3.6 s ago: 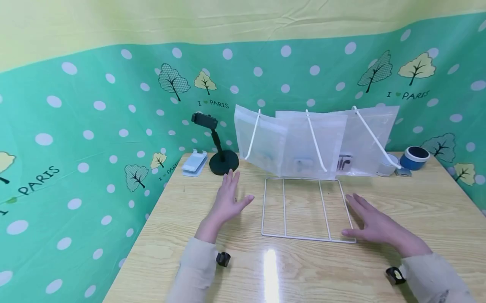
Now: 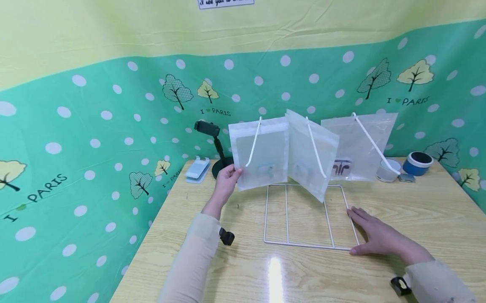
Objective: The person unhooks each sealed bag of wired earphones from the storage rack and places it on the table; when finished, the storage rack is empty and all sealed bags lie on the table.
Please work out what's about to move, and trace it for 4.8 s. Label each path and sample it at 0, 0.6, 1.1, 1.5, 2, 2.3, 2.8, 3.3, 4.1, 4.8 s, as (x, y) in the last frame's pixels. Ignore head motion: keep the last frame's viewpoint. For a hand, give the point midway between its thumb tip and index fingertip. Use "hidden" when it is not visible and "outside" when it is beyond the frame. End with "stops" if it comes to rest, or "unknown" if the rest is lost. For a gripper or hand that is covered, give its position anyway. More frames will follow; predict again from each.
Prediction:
sealed white bag with pale blue earphone case: (260, 154) (258, 156) (258, 161) (256, 168) (253, 180) (252, 189) (245, 206) (189, 201) (230, 217) (240, 216)
left hand: (240, 169) (236, 170) (233, 173) (228, 175) (222, 189) (219, 199) (201, 221) (146, 213) (201, 211) (211, 211)

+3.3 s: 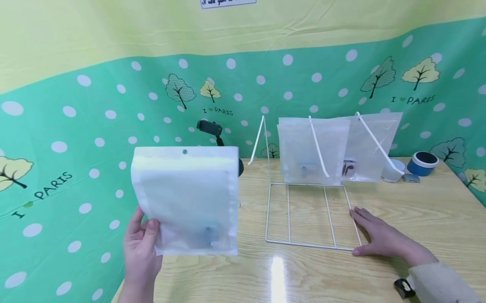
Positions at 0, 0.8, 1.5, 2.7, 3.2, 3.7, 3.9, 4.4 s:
sealed white bag with pale blue earphone case: (190, 200) (231, 216) (241, 215) (234, 211) stops
left hand: (149, 211) (203, 210) (213, 210) (246, 195) (270, 176) (279, 165) (281, 164) (285, 162)

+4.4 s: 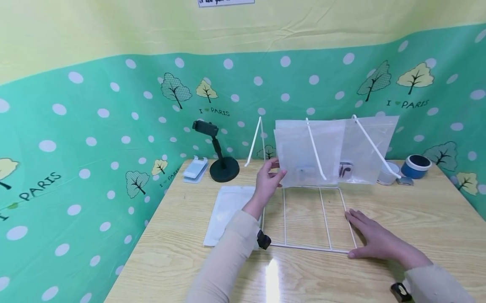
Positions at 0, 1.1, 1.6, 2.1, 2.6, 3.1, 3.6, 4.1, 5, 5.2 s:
sealed white bag with pale blue earphone case: (308, 153) (307, 158) (309, 167) (311, 180) (314, 192) (314, 203) (318, 208) (278, 202) (170, 188) (170, 195)
left hand: (282, 164) (282, 170) (278, 172) (276, 181) (275, 191) (271, 201) (268, 203) (231, 199) (138, 194) (138, 199)

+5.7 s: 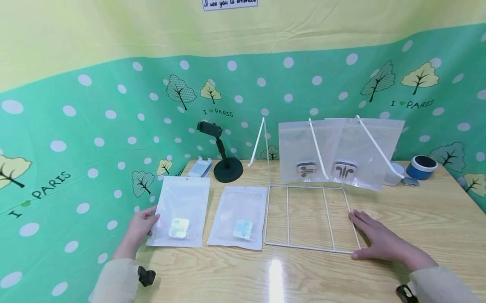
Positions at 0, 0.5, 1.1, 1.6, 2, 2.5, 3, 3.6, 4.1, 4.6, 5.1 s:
sealed white bag with pale blue earphone case: (180, 212) (189, 217) stops
left hand: (153, 212) (162, 216) (162, 214) (218, 206) (263, 222) (269, 230) stops

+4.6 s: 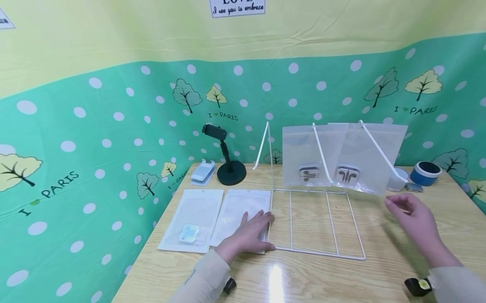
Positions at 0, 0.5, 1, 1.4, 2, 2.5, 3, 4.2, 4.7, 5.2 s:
sealed white bag with dark earphones: (367, 158) (367, 158) (366, 158) (367, 162) (377, 173) (385, 189) (400, 209) hidden (439, 215) (407, 224)
right hand: (387, 201) (391, 176) (384, 171) (388, 176) (399, 186) (411, 195) (425, 213) unknown

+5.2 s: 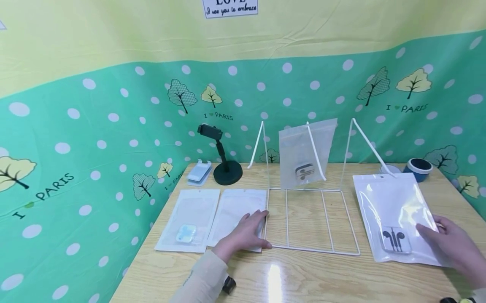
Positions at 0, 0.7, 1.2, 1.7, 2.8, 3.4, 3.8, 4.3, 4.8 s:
sealed white bag with dark earphones: (396, 219) (383, 224) (376, 218) stops
sealed white bag with brown earphones: (306, 154) (306, 154) (306, 154) (306, 154) (306, 154) (306, 154) (307, 155) (310, 156) (313, 164)
right hand: (429, 220) (412, 228) (417, 229) (390, 197) (338, 164) (330, 159) (327, 162) (330, 164) (335, 167)

